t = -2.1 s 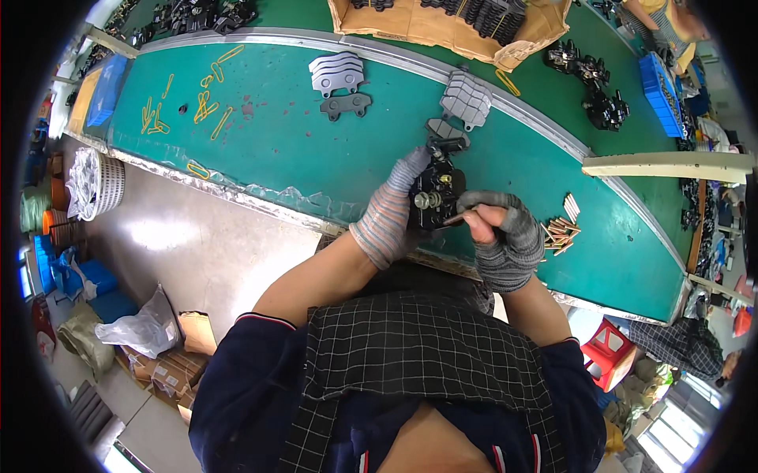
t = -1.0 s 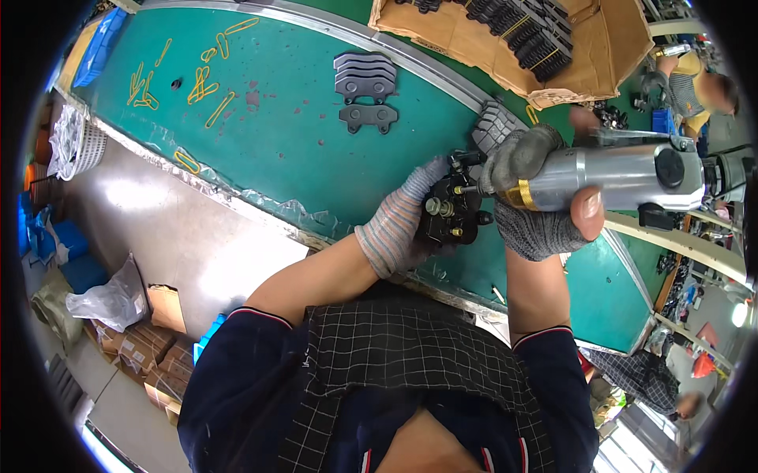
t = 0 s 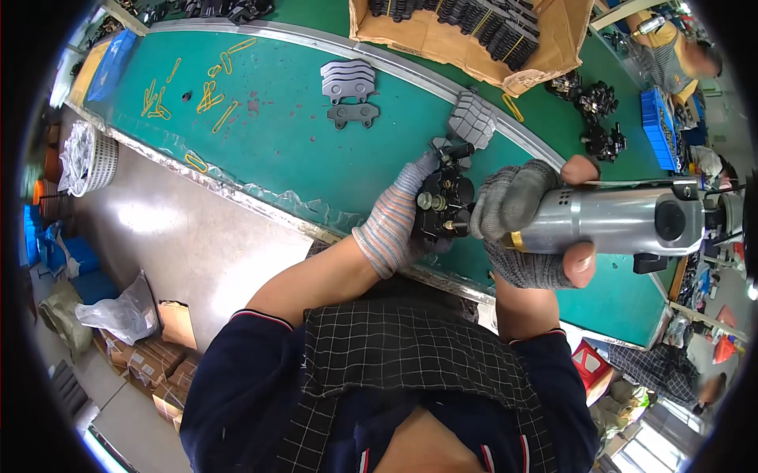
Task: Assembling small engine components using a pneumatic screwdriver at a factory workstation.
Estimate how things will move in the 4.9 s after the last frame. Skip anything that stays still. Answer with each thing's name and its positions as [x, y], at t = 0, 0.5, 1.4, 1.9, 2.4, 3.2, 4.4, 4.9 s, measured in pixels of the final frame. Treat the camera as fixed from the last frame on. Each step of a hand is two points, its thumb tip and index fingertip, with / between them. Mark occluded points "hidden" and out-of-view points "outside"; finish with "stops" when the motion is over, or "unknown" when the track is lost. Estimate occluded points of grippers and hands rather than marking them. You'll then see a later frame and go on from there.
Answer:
silver pneumatic screwdriver: [606, 220] [612, 231] [650, 106] stops
black brake caliper: [444, 201] [452, 203] outside hidden hidden hidden hidden hidden
black brake caliper: hidden hidden hidden [475, 210] [427, 232] [427, 232] [427, 232] [429, 142]
gray brake pad with two eyelets: [353, 114] [353, 114] [353, 114] [354, 107] [385, 155] [426, 153] [423, 215] hidden
gray brake pad: [445, 147] [445, 147] [445, 147] [445, 147] [447, 162] [452, 161] [445, 217] hidden
left hand: [429, 142]/[461, 165] [436, 152]/[466, 170] outside [352, 123]/[347, 98] [364, 162]/[368, 143] [424, 167]/[424, 146] [408, 226]/[412, 200] [419, 180]/[437, 160]
right hand: [595, 263]/[574, 139] [578, 275]/[554, 175] [560, 85]/[564, 76] [482, 213]/[485, 184] [447, 167]/[456, 148] [452, 181]/[460, 161] [450, 224]/[455, 205] [430, 181]/[434, 166]

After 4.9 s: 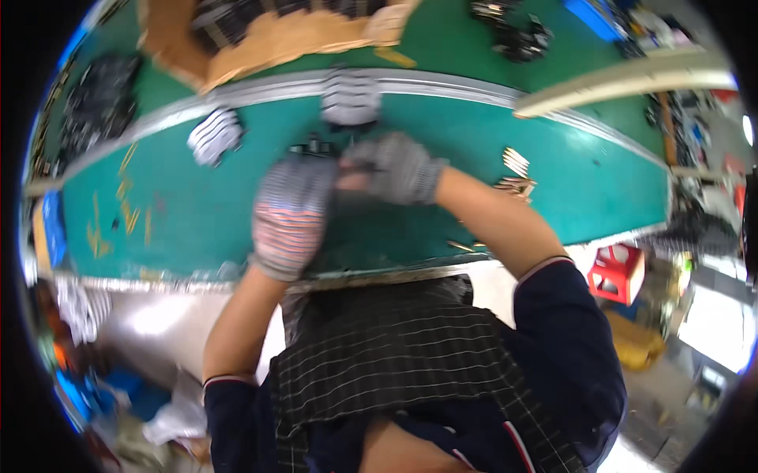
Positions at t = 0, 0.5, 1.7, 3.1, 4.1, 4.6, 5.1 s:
silver pneumatic screwdriver: outside outside outside outside [319, 176] [352, 194] [262, 266]
black brake caliper: [315, 154] [308, 132] [341, 214] [303, 191] [332, 219] [327, 212] [329, 208]
pair of brass pins: hidden [511, 162] [355, 194] [312, 196] [340, 222] hidden hidden
left hand: [331, 191]/[333, 166] [318, 160]/[285, 115] [293, 186]/[353, 181] [254, 162]/[306, 150] [280, 177]/[347, 184] [277, 175]/[341, 173] [273, 168]/[337, 168]
right hand: [341, 187]/[344, 166] [512, 159]/[513, 151] [375, 203]/[374, 186] outside [402, 173]/[336, 87] [482, 203]/outside [367, 269]/[310, 121]

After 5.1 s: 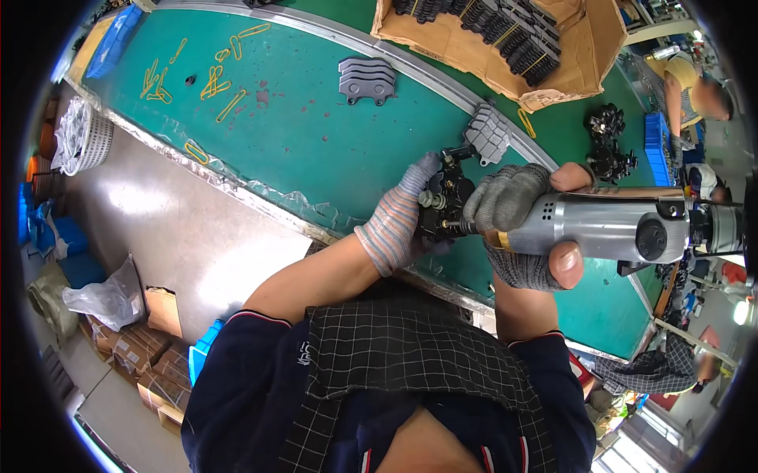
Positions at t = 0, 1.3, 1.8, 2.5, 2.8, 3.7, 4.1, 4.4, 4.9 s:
silver pneumatic screwdriver: [595, 225] [624, 117] stops
black brake caliper: [445, 203] outside hidden hidden hidden hidden hidden hidden hidden
black brake caliper: hidden [594, 170] [515, 193] [529, 219] [529, 219] [529, 219] [529, 219] [529, 219] [543, 157]
gray brake pad with two eyelets: [366, 89] [366, 89] [366, 89] [437, 157] [459, 149] [442, 196] [433, 218] [461, 197] hidden
gray brake pad: [484, 144] [484, 144] [484, 144] [468, 145] [459, 166] [449, 201] [444, 217] [470, 190] hidden
left hand: [427, 143]/[457, 176] outside [305, 16]/[291, 1] [406, 156]/[417, 148] [434, 167]/[443, 150] [418, 203]/[422, 170] [414, 226]/[418, 202] [430, 213]/[436, 191] [451, 162]/[465, 146]
right hand: [573, 257]/[562, 154] [593, 163]/[596, 159] [540, 216]/[528, 187] [470, 155]/[483, 142] [447, 169]/[454, 151] [442, 241]/[450, 230] [446, 232]/[457, 215] [471, 209]/[482, 187] [451, 170]/[459, 158]

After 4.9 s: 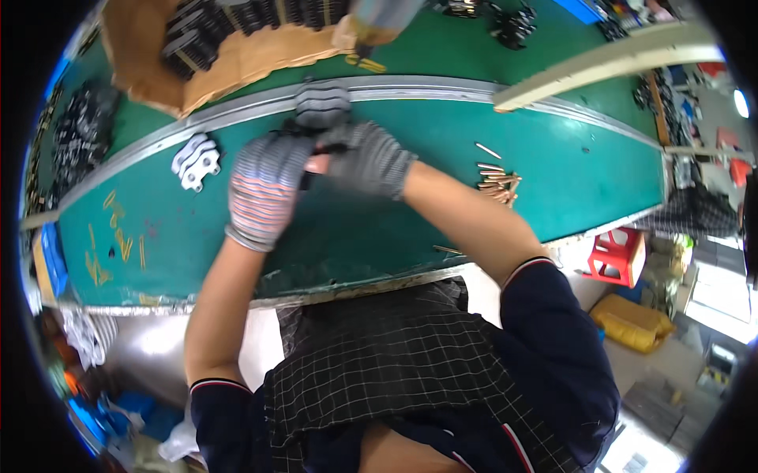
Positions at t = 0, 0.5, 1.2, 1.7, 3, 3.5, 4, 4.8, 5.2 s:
silver pneumatic screwdriver: [385, 14] [385, 14] [385, 14] [385, 14] [443, 107] [497, 177] [473, 184] outside outside
black brake caliper: [296, 140] [297, 155] [314, 319] [246, 303] [207, 288] [225, 313] [263, 281] [73, 163] hidden
pair of brass pins: hidden [495, 154] [358, 235] [339, 237] [326, 229] hidden hidden hidden hidden
left hand: [310, 167]/[307, 146] [313, 161]/[274, 137] [323, 207]/[350, 192] [286, 194]/[326, 184] [265, 191]/[328, 182] [269, 194]/[329, 191] [282, 193]/[336, 183] [67, 157]/[76, 144] [164, 98]/[140, 80]
right hand: [319, 173]/[326, 151] [501, 160]/[503, 151] [377, 234]/[367, 220] [369, 256]/[334, 241] [316, 208]/[237, 94] [408, 336]/[313, 168] [408, 316]/[332, 180] [479, 6]/outside [440, 53]/[456, 32]

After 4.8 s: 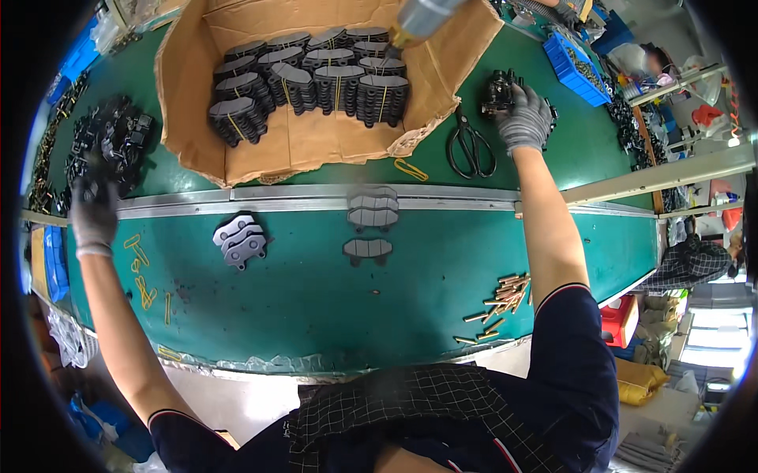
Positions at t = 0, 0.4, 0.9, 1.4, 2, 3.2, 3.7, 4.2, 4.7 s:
black brake caliper: hidden hidden [461, 95] [440, 69] [472, 272] [311, 222] stops
black brake caliper: [543, 128] [543, 128] [543, 128] [537, 129] [568, 245] [335, 306] [350, 312] [353, 270] [353, 270]
black scissors: [468, 145] [471, 136] [569, 277] [568, 270] stops
gray brake pad with two eyelets: [245, 251] [245, 251] [245, 251] [245, 251] [245, 251] [313, 360] [336, 341] [359, 323] [365, 329]
gray brake pad: [367, 248] [367, 248] [367, 248] [367, 248] [367, 248] [402, 264] [400, 315] [383, 312] [385, 317]
left hand: [88, 178]/[98, 166] [225, 181]/[194, 147] [464, 219]/[475, 186] [446, 95]/[447, 69] [449, 274]/[464, 250] [308, 354]/[301, 346] [342, 315]/[333, 293] [356, 328]/[350, 309] [361, 341]/[355, 321]
right hand: [507, 105]/[520, 93] [469, 154]/[484, 132] [556, 289]/[569, 268] [557, 130]/[557, 103] [563, 247]/[568, 227] [403, 274]/[403, 254] [415, 322]/[412, 306] [391, 316]/[385, 298] [400, 319]/[395, 305]

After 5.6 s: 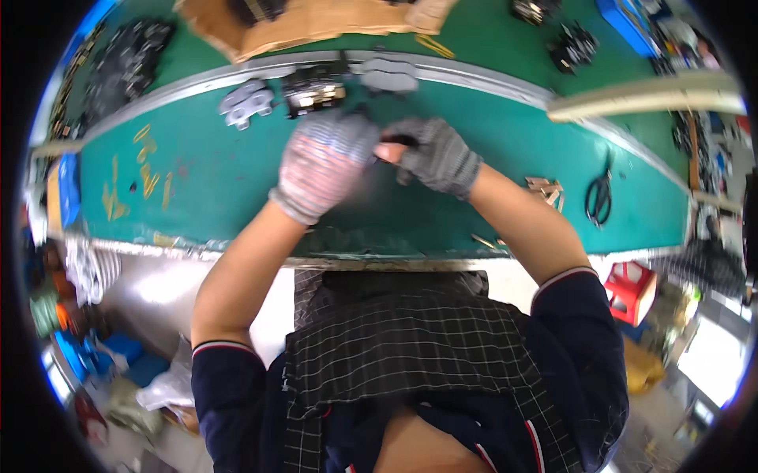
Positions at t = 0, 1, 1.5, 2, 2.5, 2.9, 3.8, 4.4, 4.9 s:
silver pneumatic screwdriver: outside outside outside outside [500, 40] [512, 82] [558, 170] [461, 0] outside
black brake caliper: [355, 128] [383, 197] [353, 180] [372, 183] [360, 178] [358, 184] [380, 193] [320, 193] [103, 89]
pair of brass pins: hidden [412, 197] [383, 208] [382, 185] [368, 180] [366, 195] hidden hidden hidden
left hand: [365, 156]/[370, 130] [356, 162]/[384, 157] [314, 143]/[362, 136] [335, 140]/[377, 145] [322, 135]/[372, 138] [320, 134]/[380, 145] [339, 146]/[400, 149] [274, 155]/[322, 156] [90, 81]/[102, 72]
right hand: [385, 148]/[388, 144] [437, 207]/[430, 193] [394, 213]/[392, 195] [439, 172]/[471, 134] [379, 46]/outside [385, 127]/[353, 29] [496, 270]/[442, 130] [528, 33]/outside [564, 49]/[576, 45]

